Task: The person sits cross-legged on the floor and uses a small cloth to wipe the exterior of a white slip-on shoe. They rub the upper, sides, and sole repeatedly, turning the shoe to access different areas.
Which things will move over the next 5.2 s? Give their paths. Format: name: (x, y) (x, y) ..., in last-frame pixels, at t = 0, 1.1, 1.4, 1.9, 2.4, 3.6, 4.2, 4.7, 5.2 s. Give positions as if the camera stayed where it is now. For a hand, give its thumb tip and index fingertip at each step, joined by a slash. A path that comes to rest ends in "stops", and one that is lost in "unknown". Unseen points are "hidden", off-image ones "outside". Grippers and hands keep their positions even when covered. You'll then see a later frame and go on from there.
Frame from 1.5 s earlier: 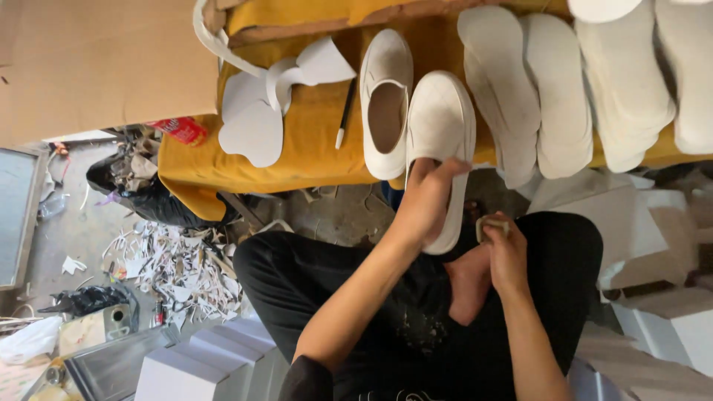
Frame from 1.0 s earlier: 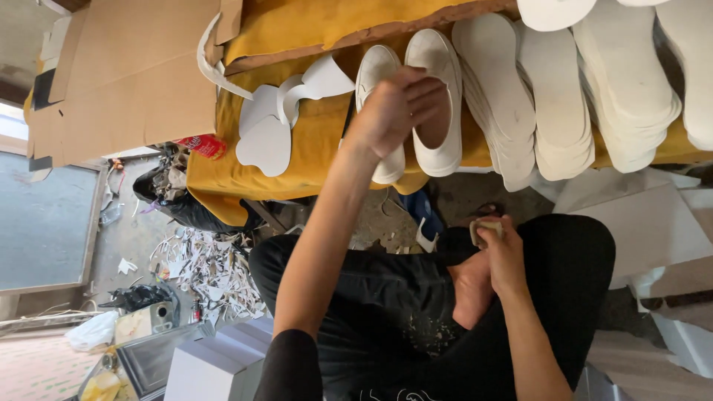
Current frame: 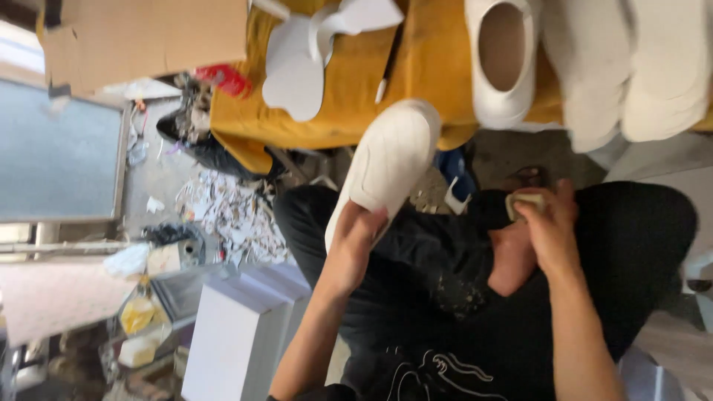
white slip-on shoe: (382, 176) (357, 269) (357, 265) (327, 277) (322, 263) (323, 267) (319, 262) stops
small folded beige cloth: (526, 204) (395, 264) (390, 249) (390, 216) (376, 217) (368, 215) (370, 213) (396, 212) (372, 208)
left hand: (382, 203)/(382, 175) (359, 277)/(366, 266) (360, 268)/(367, 260) (338, 279)/(325, 309) (339, 251)/(327, 243) (351, 257)/(340, 242) (345, 253)/(336, 238) (334, 241)/(331, 241) (336, 239)/(333, 236)
right hand: (515, 198)/(519, 188) (384, 259)/(394, 253) (379, 239)/(391, 240) (379, 219)/(384, 208) (364, 219)/(368, 211) (357, 211)/(357, 209) (361, 212)/(361, 208) (385, 213)/(389, 205) (362, 207)/(364, 204)

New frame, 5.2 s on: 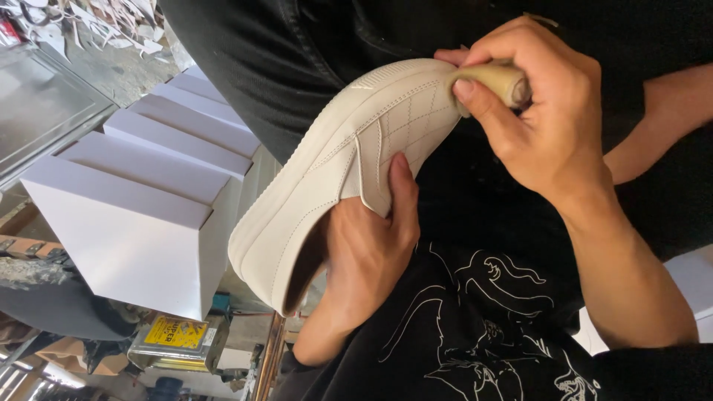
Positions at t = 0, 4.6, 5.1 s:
white slip-on shoe: (345, 178) (316, 165) (426, 216)
small folded beige cloth: (491, 86) hidden (660, 60)
left hand: (403, 160)/(388, 146) (389, 144)/(364, 199) (405, 266)/(403, 204)

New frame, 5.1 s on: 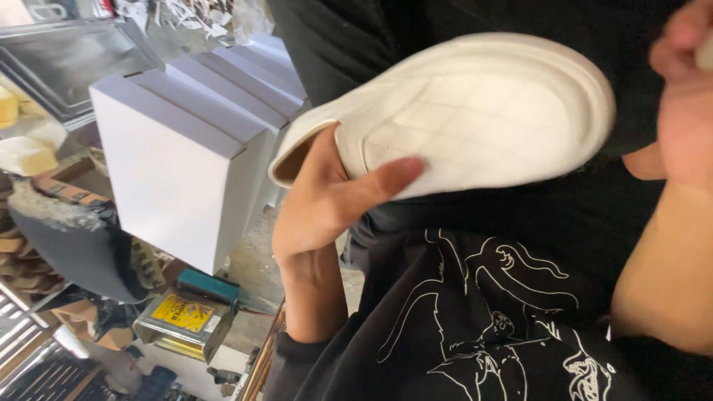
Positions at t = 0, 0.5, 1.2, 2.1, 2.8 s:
white slip-on shoe: (446, 123) (530, 223) (477, 174) (502, 153) (516, 224)
small folded beige cloth: (705, 50) (655, 107) (565, 206) (563, 200) (674, 238)
left hand: (418, 164)/(425, 119) (519, 261)/(535, 228) (531, 240)/(524, 213) (578, 270)/(564, 187) (502, 258)/(459, 253)

